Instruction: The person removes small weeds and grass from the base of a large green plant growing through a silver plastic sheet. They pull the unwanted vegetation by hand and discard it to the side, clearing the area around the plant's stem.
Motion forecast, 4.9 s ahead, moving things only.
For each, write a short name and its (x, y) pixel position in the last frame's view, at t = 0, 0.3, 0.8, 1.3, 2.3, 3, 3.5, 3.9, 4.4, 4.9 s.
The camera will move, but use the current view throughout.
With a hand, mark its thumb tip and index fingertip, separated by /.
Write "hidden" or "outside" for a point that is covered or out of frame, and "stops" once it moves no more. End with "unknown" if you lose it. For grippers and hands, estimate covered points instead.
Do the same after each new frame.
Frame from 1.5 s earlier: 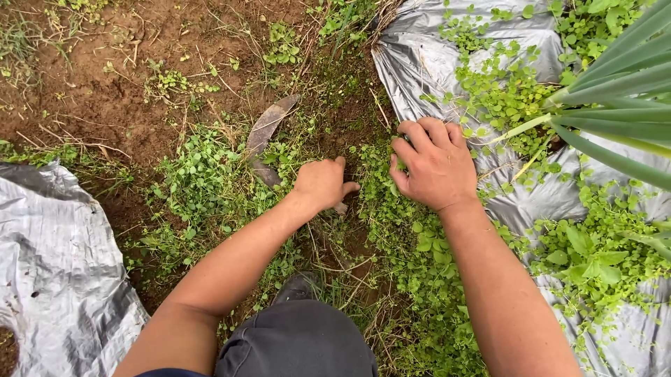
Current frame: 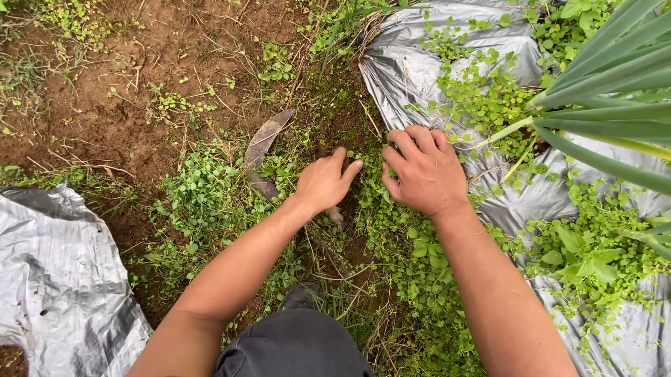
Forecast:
left hand: (360, 169)/(347, 167) (361, 168)/(357, 176) (358, 165)/(350, 165) (334, 174)/(329, 179) (328, 159)/(322, 170) (360, 163)/(352, 169) (345, 164)/(340, 175) (375, 164)/(367, 169) (381, 165)/(372, 169) (356, 152)/(350, 161)
right hand: (386, 162)/(393, 158) (387, 160)/(393, 159) (387, 162)/(393, 158) (387, 162)/(391, 156) (387, 162)/(390, 155) (391, 160)/(388, 150) (389, 160)/(390, 148) (390, 157)/(389, 148) (387, 158)/(390, 147) (410, 148)/(400, 144)

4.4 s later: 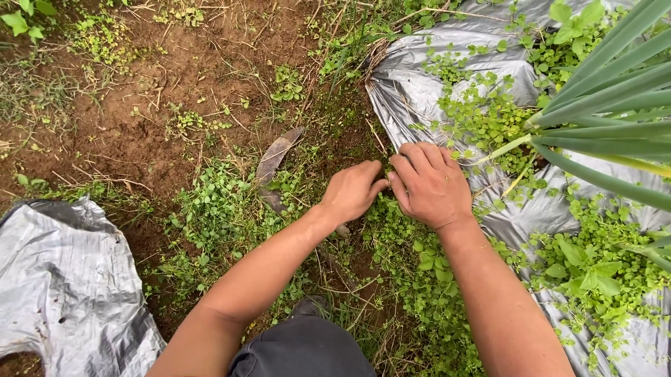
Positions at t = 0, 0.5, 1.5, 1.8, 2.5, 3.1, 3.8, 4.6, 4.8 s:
left hand: (387, 180)/(379, 183) (363, 167)/(357, 175) (395, 164)/(388, 170) (352, 153)/(351, 165) (351, 173)/(345, 181) (361, 198)/(358, 213) (371, 189)/(369, 189) (371, 203)/(366, 212) (367, 218)/(361, 227)
right hand: (393, 172)/(395, 162) (414, 164)/(405, 159) (416, 166)/(407, 160) (416, 167)/(408, 162) (412, 168)/(407, 163) (404, 174)/(404, 166) (405, 172)/(407, 167) (394, 196)/(394, 179) (420, 222)/(408, 209)

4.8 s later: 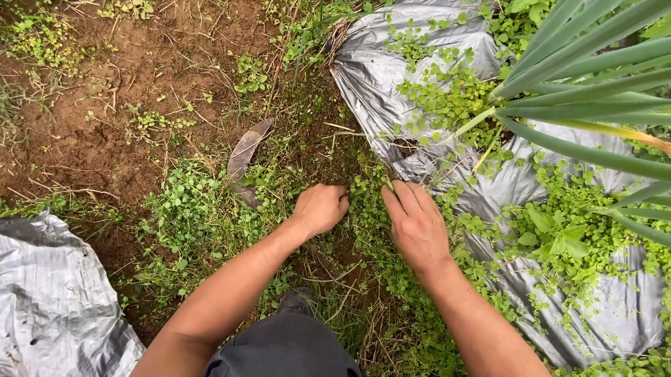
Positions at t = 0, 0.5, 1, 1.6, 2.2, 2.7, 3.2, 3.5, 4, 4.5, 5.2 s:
left hand: (345, 205)/(341, 214) (369, 178)/(364, 188) (370, 179)/(362, 191) (375, 174)/(358, 190) (378, 166)/(358, 185) (376, 162)/(360, 185) (371, 163)/(359, 187) (371, 164)/(359, 176) (371, 164)/(358, 169) (399, 172)/(409, 140) (421, 121)/(428, 106)
right hand: (397, 204)/(385, 193) (379, 183)/(390, 165) (363, 222)/(357, 221) (389, 194)/(395, 185) (395, 196)/(396, 183) (374, 219)/(363, 213) (370, 199)/(358, 195) (399, 149)/(394, 130) (362, 194)/(352, 190) (470, 181)/(481, 162) (410, 195)/(400, 183)

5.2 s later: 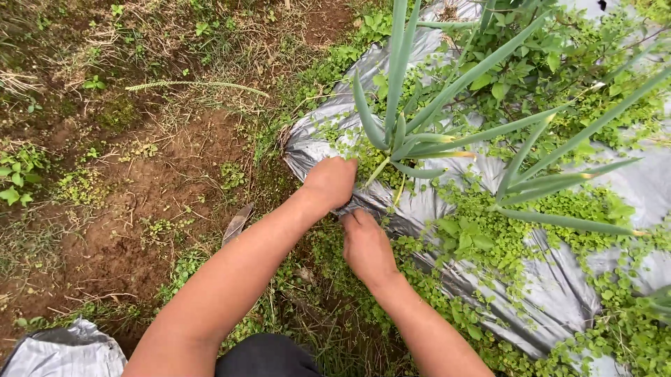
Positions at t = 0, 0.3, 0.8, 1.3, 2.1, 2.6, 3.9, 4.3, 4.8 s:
left hand: (347, 178)/(352, 167) (376, 172)/(360, 150) (364, 173)/(362, 158) (372, 180)/(365, 162) stops
right hand: (351, 231)/(343, 225) (417, 197)/(409, 181) (395, 180)/(401, 173) (394, 183)/(402, 184) (349, 245)/(343, 243) (370, 232)/(374, 230) (397, 202)/(400, 196) (370, 240)/(365, 241) (419, 190)/(434, 170)

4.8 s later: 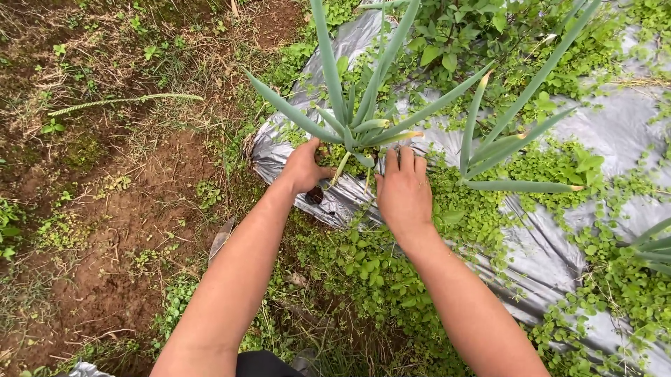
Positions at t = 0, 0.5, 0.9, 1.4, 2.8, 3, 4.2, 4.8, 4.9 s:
thin leafy weed sprig: hidden hidden hidden hidden hidden (361, 161) (390, 205) hidden hidden
left hand: (339, 176)/(329, 157) (340, 175)/(328, 155) (340, 175)/(329, 157) (338, 173)/(328, 155) (348, 173)/(345, 160) (343, 172)/(343, 165) (351, 183)/(341, 165) stops
right hand: (380, 178)/(392, 154) (395, 173)/(396, 171) (383, 173)/(392, 174) (357, 226)/(360, 234) (357, 179)/(366, 172) (358, 180)/(357, 171) (386, 198)/(379, 199) (362, 180)/(370, 164) (363, 179)/(368, 167)

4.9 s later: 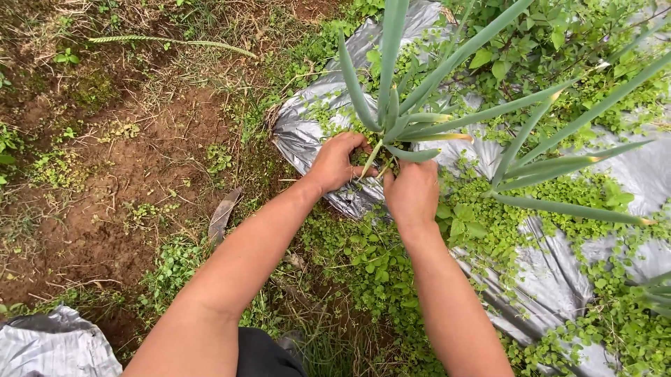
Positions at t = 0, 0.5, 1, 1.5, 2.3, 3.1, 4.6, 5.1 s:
small-leaved green weed clump: (362, 156) (362, 156) (362, 156) (362, 156) (362, 156) (362, 156) (367, 154) (353, 190)
left hand: (377, 176)/(367, 155) (377, 175)/(365, 153) (375, 174)/(366, 154) (373, 165)/(365, 152) (366, 161)/(367, 146) (366, 148)/(361, 147) (358, 163)/(365, 138) (340, 161)/(363, 133)
right hand: (391, 172)/(399, 161) (384, 165)/(391, 159) (398, 165)/(398, 154) (387, 197)/(384, 184) (385, 165)/(390, 163) (367, 170)/(376, 156) (374, 181)/(382, 171) (361, 214)/(352, 204)

